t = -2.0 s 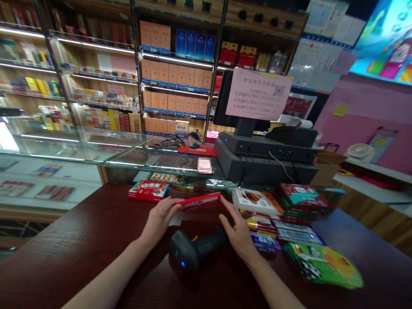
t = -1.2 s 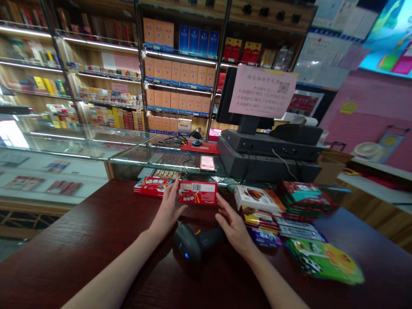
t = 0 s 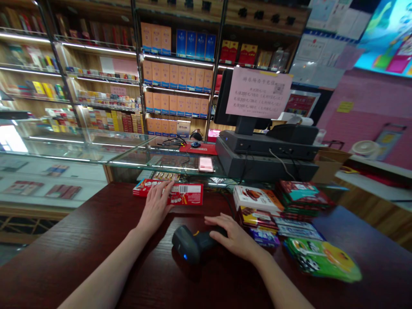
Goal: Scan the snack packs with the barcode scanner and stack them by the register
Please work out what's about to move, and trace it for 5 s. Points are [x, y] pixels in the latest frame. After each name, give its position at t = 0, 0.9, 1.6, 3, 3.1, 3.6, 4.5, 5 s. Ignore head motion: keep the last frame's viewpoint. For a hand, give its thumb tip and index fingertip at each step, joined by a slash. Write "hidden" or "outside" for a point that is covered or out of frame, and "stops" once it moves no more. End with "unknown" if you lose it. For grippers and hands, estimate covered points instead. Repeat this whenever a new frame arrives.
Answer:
red snack box: [183, 194] [177, 189] [176, 189] [176, 190] [177, 189] [181, 191] [195, 199] [195, 196]
black handheld barcode scanner: [194, 243] [195, 241] [202, 224] [198, 236] stops
left hand: [171, 201]/[174, 182] [165, 198]/[166, 179] [165, 198]/[167, 179] [165, 199]/[167, 180] [166, 199]/[168, 180] [169, 200]/[170, 180] [177, 205]/[183, 185] [179, 203]/[176, 181]
right hand: [210, 235]/[203, 219] [208, 249]/[195, 224] [210, 234]/[207, 204] [209, 245]/[199, 213] [209, 247]/[198, 215] [210, 246]/[199, 216] [212, 218]/[216, 193] [212, 217]/[216, 193]

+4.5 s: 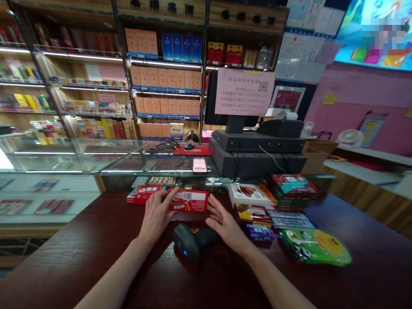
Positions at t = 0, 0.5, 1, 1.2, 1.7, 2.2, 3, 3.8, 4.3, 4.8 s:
red snack box: [189, 201] [189, 198] [180, 194] [172, 191] [155, 188] [149, 194] [146, 192] stops
left hand: [173, 208]/[176, 189] [174, 207]/[170, 185] [165, 200]/[162, 187] [154, 194]/[154, 187] [135, 191]/[137, 187] [129, 194]/[131, 192] [128, 203]/[128, 194] [127, 204]/[127, 195] [126, 205]/[124, 194] [134, 198]/[139, 189]
right hand: [207, 218]/[210, 193] [207, 217]/[210, 193] [198, 215]/[200, 191] [190, 212]/[191, 188] [172, 205]/[172, 184] [160, 200]/[161, 190] [157, 203]/[159, 187] [157, 205]/[158, 188] [164, 206]/[161, 186] [192, 203]/[183, 188]

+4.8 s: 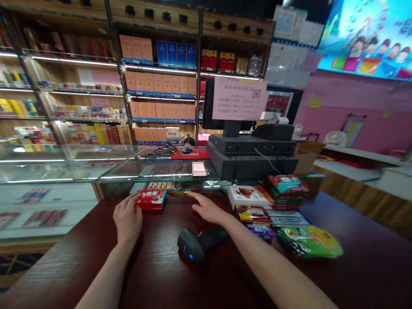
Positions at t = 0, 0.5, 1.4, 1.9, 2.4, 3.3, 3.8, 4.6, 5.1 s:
white and orange snack box: [249, 194] [249, 194] [249, 194] [243, 196] [240, 197] [214, 196] [194, 207] [172, 203] [171, 201]
left hand: [137, 205]/[141, 195] [148, 204]/[151, 197] [198, 196]/[199, 191] unknown
right hand: [194, 207]/[185, 192] [229, 208]/[221, 193] [246, 210]/[241, 195] [238, 215]/[230, 198] [252, 204]/[254, 190] [230, 208]/[227, 197] [215, 217]/[208, 206] [210, 226]/[202, 217] [212, 264]/[198, 230]

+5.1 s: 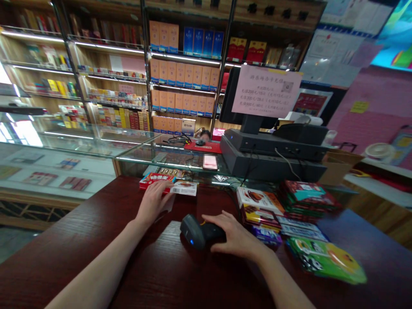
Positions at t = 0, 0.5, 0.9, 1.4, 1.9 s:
black handheld barcode scanner: [202, 233] [202, 232] [210, 222] stops
right hand: [212, 253]/[202, 219] [214, 241]/[200, 216] [219, 233]/[210, 206] stops

